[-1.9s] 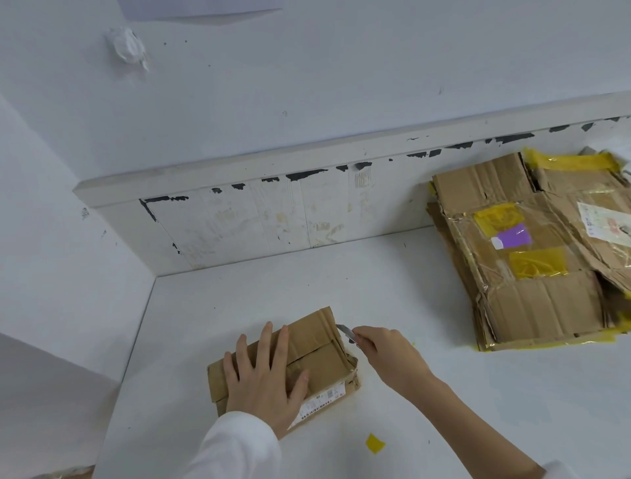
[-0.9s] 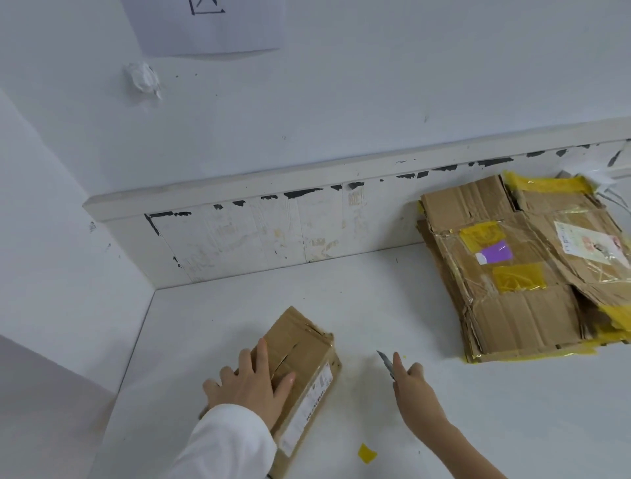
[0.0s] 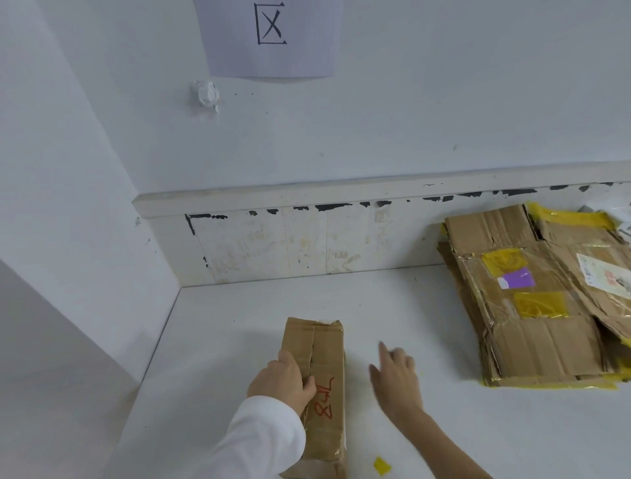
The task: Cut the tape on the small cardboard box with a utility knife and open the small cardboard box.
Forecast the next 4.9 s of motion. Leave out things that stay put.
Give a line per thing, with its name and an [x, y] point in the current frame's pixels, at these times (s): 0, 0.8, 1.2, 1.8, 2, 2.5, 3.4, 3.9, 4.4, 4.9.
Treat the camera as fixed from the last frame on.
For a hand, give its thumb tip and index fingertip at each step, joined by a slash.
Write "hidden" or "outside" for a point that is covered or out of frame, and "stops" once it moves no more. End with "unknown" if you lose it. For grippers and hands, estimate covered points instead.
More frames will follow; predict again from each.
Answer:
small cardboard box: [315, 395] [312, 396] [315, 396] [313, 392] [302, 374] [303, 374] [303, 370] [300, 370] [295, 373] [291, 373]
utility knife: hidden [412, 410] [412, 410] [412, 410] [412, 410] [405, 387] [377, 353] [380, 352] [372, 359] [359, 375]
left hand: [309, 368]/[287, 366] [275, 361]/[280, 370] [276, 357]/[277, 371] [310, 354]/[298, 324] [348, 376]/[305, 323] [323, 371]/[305, 326] [310, 340]/[296, 326] [305, 338]/[294, 328] [292, 343]/[291, 330] [285, 346]/[290, 334]
right hand: [369, 362]/[377, 334] [314, 415]/[330, 361] [351, 382]/[348, 328] [321, 421]/[330, 403] [307, 425]/[311, 403] [402, 385]/[409, 387] [368, 351]/[362, 356] [365, 353]/[379, 373] [364, 359]/[370, 371] [358, 377]/[354, 377]

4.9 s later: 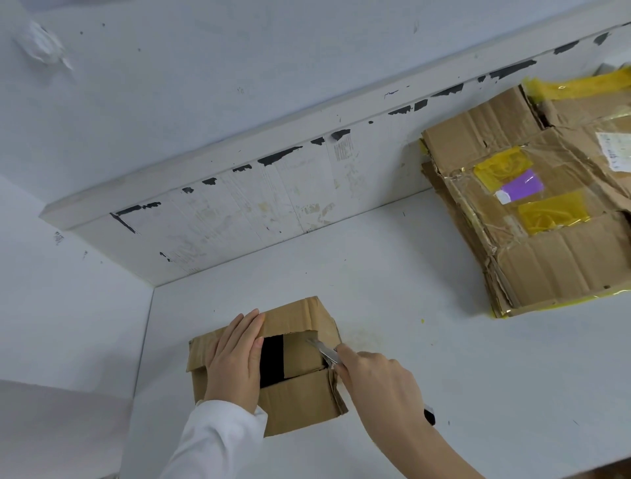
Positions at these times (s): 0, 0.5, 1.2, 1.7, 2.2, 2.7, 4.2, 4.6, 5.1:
small cardboard box: [269, 364] [269, 362] [268, 358] [263, 352] [262, 353] [268, 358] [261, 339] [268, 363] [276, 365]
utility knife: [335, 359] [342, 347] [392, 358] [348, 382] stops
left hand: [255, 338]/[260, 320] [255, 331]/[258, 320] [239, 296]/[233, 296] [249, 305]/[240, 280] [264, 396]/[233, 310] [264, 390]/[203, 305] [253, 375]/[265, 370] [231, 371]/[212, 364] [222, 330]/[192, 330]
right hand: [342, 353]/[340, 351] [342, 339]/[344, 339] [408, 399]/[397, 354] [275, 367]/[254, 293] [270, 364]/[249, 289] [257, 273]/[277, 284] [254, 308]/[273, 272] [236, 353]/[265, 288] [372, 306]/[382, 299]

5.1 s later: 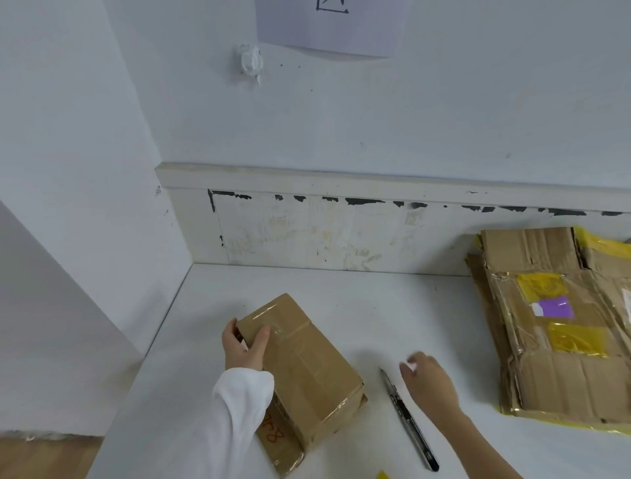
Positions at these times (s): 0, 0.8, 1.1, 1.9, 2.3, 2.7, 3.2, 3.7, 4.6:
small cardboard box: [300, 377] [298, 376] [293, 379] [287, 382] [287, 382] [294, 378] [298, 381] [307, 407] [323, 393]
utility knife: [409, 421] [290, 312] [264, 311] [263, 329] [291, 355] [314, 385] [345, 421] [402, 413] [414, 351]
left hand: [266, 326]/[235, 315] [258, 324]/[241, 321] [259, 323]/[243, 321] [256, 322]/[242, 325] [256, 324]/[243, 327] [255, 322]/[244, 326] [256, 323]/[243, 329] [247, 368]/[249, 335] [331, 395]/[310, 373]
right hand: [400, 358]/[407, 355] [313, 318]/[295, 292] [303, 318]/[287, 306] [300, 337]/[293, 349] [329, 367]/[306, 335] [348, 392]/[316, 350] [380, 429]/[338, 383] outside/[403, 431] [426, 359]/[408, 347]

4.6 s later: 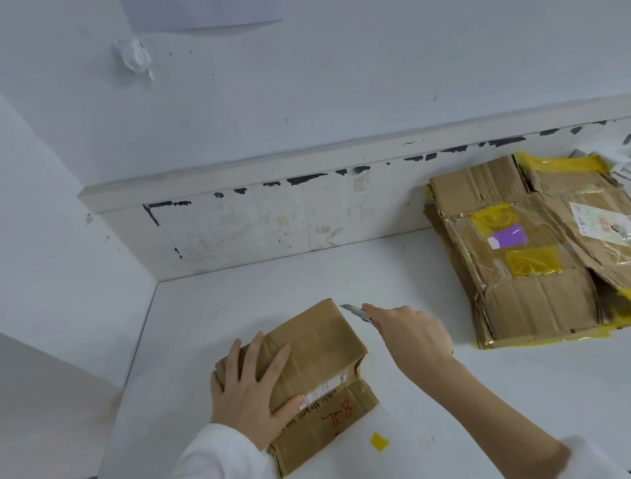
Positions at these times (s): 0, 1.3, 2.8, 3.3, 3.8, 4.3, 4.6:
small cardboard box: [296, 377] [298, 378] [275, 370] [275, 373] [276, 372] [277, 374] [286, 374]
utility knife: [363, 315] [385, 360] [346, 313] [335, 307] [353, 320] [376, 341] [415, 356]
left hand: [302, 377]/[282, 361] [304, 387]/[285, 333] [300, 387]/[276, 336] [287, 355]/[269, 361] [287, 351]/[268, 367] [291, 356]/[271, 368] [293, 364]/[285, 326]
right hand: [391, 318]/[372, 311] [418, 367]/[382, 327] [361, 308]/[352, 307] [351, 305]/[343, 317] [360, 322]/[346, 324] [380, 342]/[360, 341] [409, 362]/[406, 342]

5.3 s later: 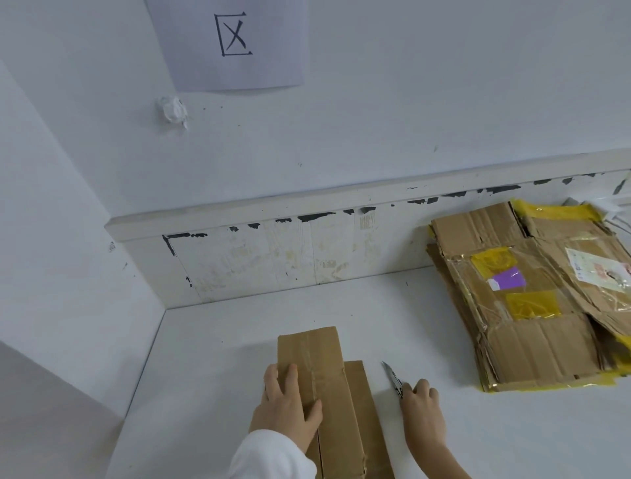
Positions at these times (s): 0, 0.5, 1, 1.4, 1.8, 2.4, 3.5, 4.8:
small cardboard box: [325, 407] [315, 410] [320, 413] [298, 415] [315, 414] [317, 412] [315, 405] [267, 364]
utility knife: [400, 389] [417, 427] stops
left hand: [318, 392]/[293, 354] [311, 390]/[284, 362] [292, 377]/[285, 359] [262, 400]/[263, 401] [247, 403]/[248, 389] [312, 459]/[306, 420] [250, 435]/[233, 426] [222, 379]/[207, 384]
right hand: [415, 398]/[401, 379] [315, 367]/[319, 340] [307, 386]/[318, 348] [315, 382]/[308, 327] [366, 375]/[369, 330] [321, 364]/[320, 311] [354, 393]/[343, 381] [313, 392]/[302, 369]

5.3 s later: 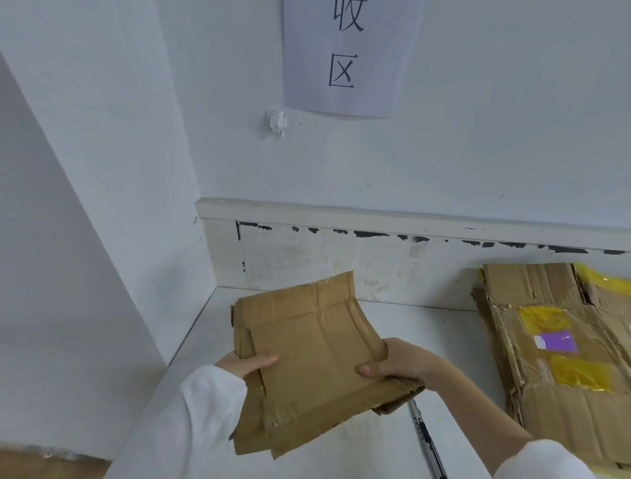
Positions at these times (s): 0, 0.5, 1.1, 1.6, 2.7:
small cardboard box: [314, 363] [343, 362] [518, 391] [626, 329] [581, 337]
left hand: [283, 356]/[268, 352] [305, 359]/[291, 347] [470, 374]/[427, 334] [609, 331]/[575, 288] [572, 360]/[542, 306]
right hand: [352, 368]/[355, 361] [381, 359]/[374, 354] [577, 403]/[612, 375] outside [583, 326]/[580, 297]

